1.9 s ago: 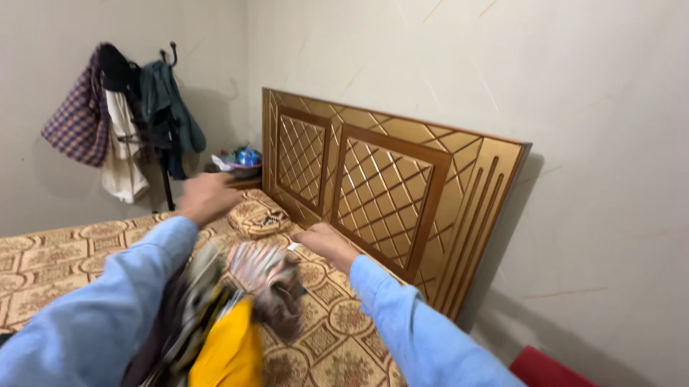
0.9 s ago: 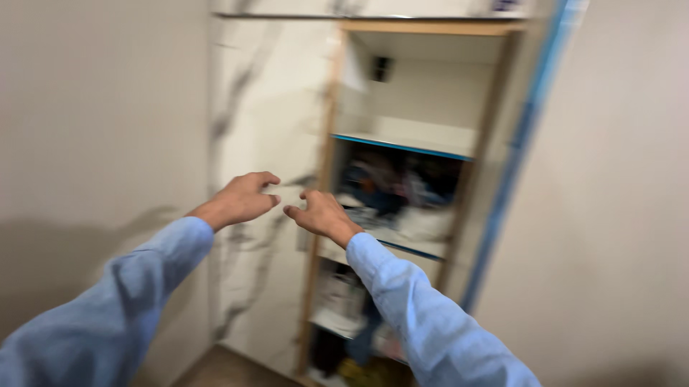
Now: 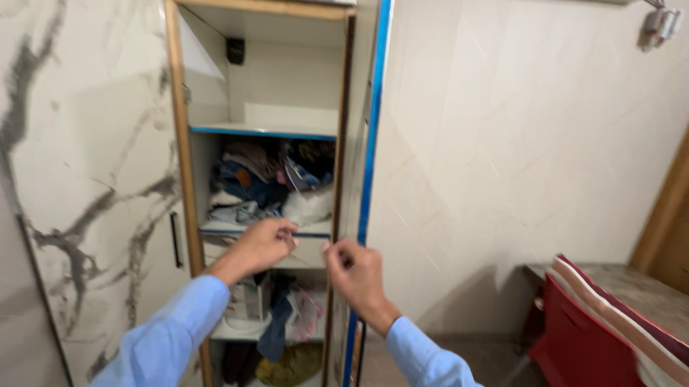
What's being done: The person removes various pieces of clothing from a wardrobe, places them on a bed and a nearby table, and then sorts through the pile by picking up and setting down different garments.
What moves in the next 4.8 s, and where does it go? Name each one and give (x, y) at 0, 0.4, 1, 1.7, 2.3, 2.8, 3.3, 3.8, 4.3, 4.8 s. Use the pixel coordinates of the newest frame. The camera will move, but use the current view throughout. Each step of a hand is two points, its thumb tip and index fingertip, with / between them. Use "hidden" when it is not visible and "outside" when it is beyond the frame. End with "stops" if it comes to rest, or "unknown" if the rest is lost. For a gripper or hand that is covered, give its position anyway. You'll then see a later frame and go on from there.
marble-patterned wardrobe door: (364, 188) (374, 225) (292, 199) (274, 175) (186, 237) hidden hidden hidden hidden hidden
left hand: (296, 244)/(293, 232) (348, 240)/(345, 231) (229, 277)/(222, 268) (190, 275)/(183, 272) outside outside outside outside outside outside
right hand: (327, 247)/(327, 253) (370, 236)/(376, 231) (254, 281)/(249, 251) (206, 263)/(200, 251) outside outside outside outside outside outside

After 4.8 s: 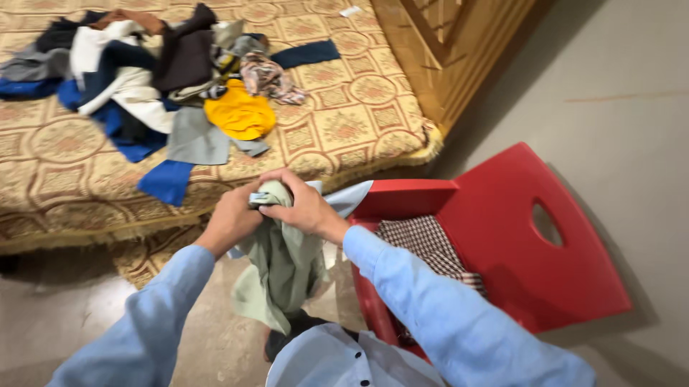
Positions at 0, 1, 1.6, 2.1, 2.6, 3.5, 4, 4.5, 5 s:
light green shirt: (280, 258) (177, 216) (242, 200) (141, 221) outside (139, 192) (136, 166) (89, 125) (108, 39)
light blue collared shirt: (323, 210) (97, 313) (209, 245) (63, 226) outside (151, 250) (172, 284) (142, 181) (130, 109)
left hand: (265, 209)/(270, 190) (85, 170)/(79, 153) (199, 170)/(188, 155) (67, 200)/(66, 191) outside (65, 179)/(74, 169) (105, 150)/(66, 156) (38, 70)/(24, 59) outside
right hand: (265, 210)/(267, 182) (164, 210)/(148, 186) (234, 182)/(225, 165) (121, 199)/(102, 185) outside (139, 176)/(126, 149) (98, 119)/(98, 132) (46, 41)/(58, 69) outside

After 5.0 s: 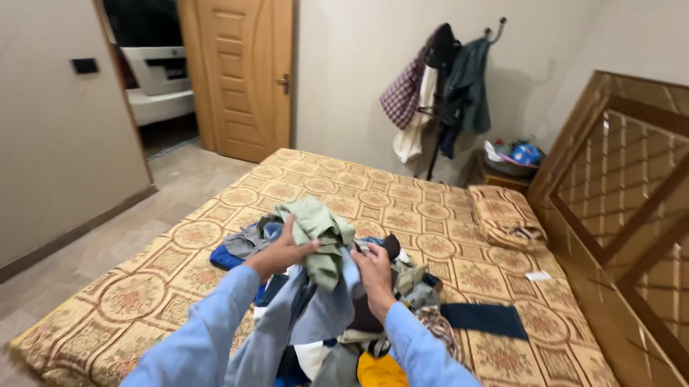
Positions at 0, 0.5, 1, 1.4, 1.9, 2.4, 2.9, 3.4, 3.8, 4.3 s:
light green shirt: (321, 236) (317, 254) (317, 254) (317, 254) (317, 254) (317, 254) (317, 254) hidden hidden hidden
light blue collared shirt: (307, 312) (289, 338) (289, 338) (289, 338) (289, 338) (289, 338) (289, 338) hidden hidden hidden
left hand: (316, 235)/(288, 210) (288, 317)/(290, 293) (229, 383)/(234, 361) (236, 323)/(237, 306) (265, 278)/(265, 255) (297, 254)/(294, 243) (215, 212)/(212, 207) outside outside outside
right hand: (355, 247)/(368, 241) (317, 312)/(324, 309) (274, 370)/(286, 372) (284, 325)/(293, 329) (312, 292)/(316, 304) (319, 263)/(322, 259) (232, 221)/(246, 213) outside/(11, 223) outside outside

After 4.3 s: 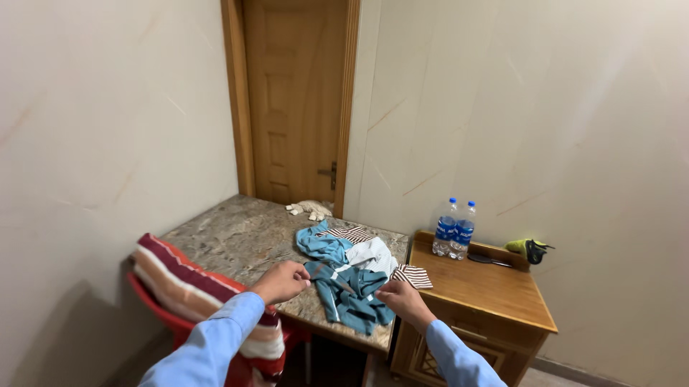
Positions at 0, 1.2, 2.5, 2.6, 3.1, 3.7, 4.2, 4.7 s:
turquoise garment: (321, 243) (321, 243) (321, 243) (321, 243) (301, 250) (360, 219) (462, 273) outside
dark teal garment with white and brown bands: (350, 296) (350, 296) (327, 284) (334, 280) (338, 281) (371, 233) (479, 322) outside
brown and white striped shirt: (350, 233) (350, 233) (350, 233) (350, 233) (341, 239) (384, 250) (457, 268) outside
white pinstriped shirt: (371, 256) (371, 256) (371, 256) (371, 256) (371, 256) (381, 231) (413, 332) outside
left hand: (310, 284)/(309, 279) (259, 231)/(257, 232) (326, 242)/(331, 237) (328, 245)/(332, 234) (329, 261)/(330, 257) (373, 212)/(376, 208) (521, 246)/(524, 238) outside
right hand: (379, 295)/(382, 295) (287, 243)/(288, 244) (351, 279)/(351, 276) (359, 272)/(357, 271) (364, 274)/(369, 267) (394, 234)/(400, 226) (529, 296)/(548, 291) unknown

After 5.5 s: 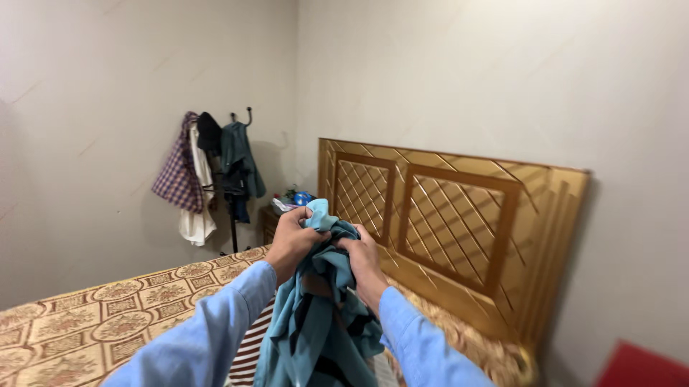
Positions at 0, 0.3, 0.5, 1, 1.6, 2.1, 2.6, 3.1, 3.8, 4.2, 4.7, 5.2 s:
light green shirt: outside outside outside outside outside outside outside outside outside outside (202, 367) outside
turquoise garment: (296, 301) (311, 278) (309, 299) (340, 348) (340, 348) (340, 348) (340, 348) (340, 348) (340, 348) (340, 348) (257, 361) (139, 376)
dark teal garment with white and brown bands: (334, 312) (340, 282) (337, 306) outside stops
brown and white striped shirt: (253, 344) (275, 318) (281, 311) (299, 339) stops
white pinstriped shirt: (382, 371) (381, 310) (379, 327) outside stops
left hand: (328, 234)/(323, 223) (335, 212)/(328, 207) (334, 243)/(328, 234) (333, 305)/(322, 291) (362, 361)/(348, 344) (345, 373)/(331, 361) outside/(320, 383) outside outside outside (192, 331)/(185, 341) (51, 354)/(41, 339)
right hand: (337, 243)/(336, 231) (349, 217)/(348, 210) (345, 241)/(348, 235) (351, 316)/(352, 311) (396, 357)/(397, 349) (388, 352)/(388, 342) (390, 364)/(386, 357) (347, 370)/(343, 366) (317, 361)/(315, 359) (304, 361)/(300, 361) (208, 345)/(190, 338) (106, 334)/(95, 335)

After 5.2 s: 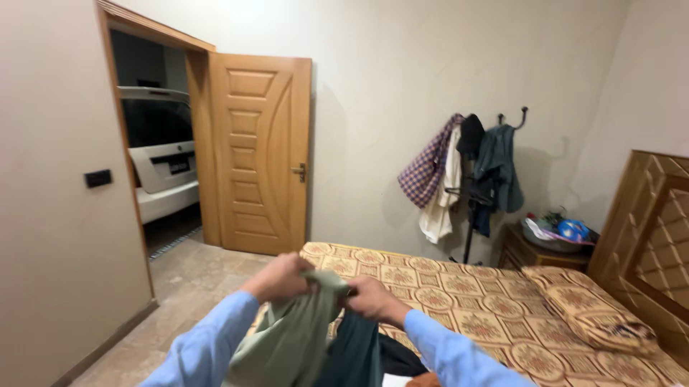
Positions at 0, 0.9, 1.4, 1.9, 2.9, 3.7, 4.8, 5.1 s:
light green shirt: (289, 339) (227, 321) (136, 364) outside stops
turquoise garment: (355, 349) (304, 331) (190, 338) outside stops
left hand: (313, 289)/(313, 274) (214, 259)/(218, 262) (177, 267)/(185, 273) (211, 348)/(202, 353) outside outside (285, 324)/(293, 311) (243, 344)/(255, 329)
right hand: (348, 294)/(342, 290) (285, 281)/(282, 275) (198, 267)/(196, 262) (237, 365)/(239, 360) outside outside (305, 384)/(309, 365) outside

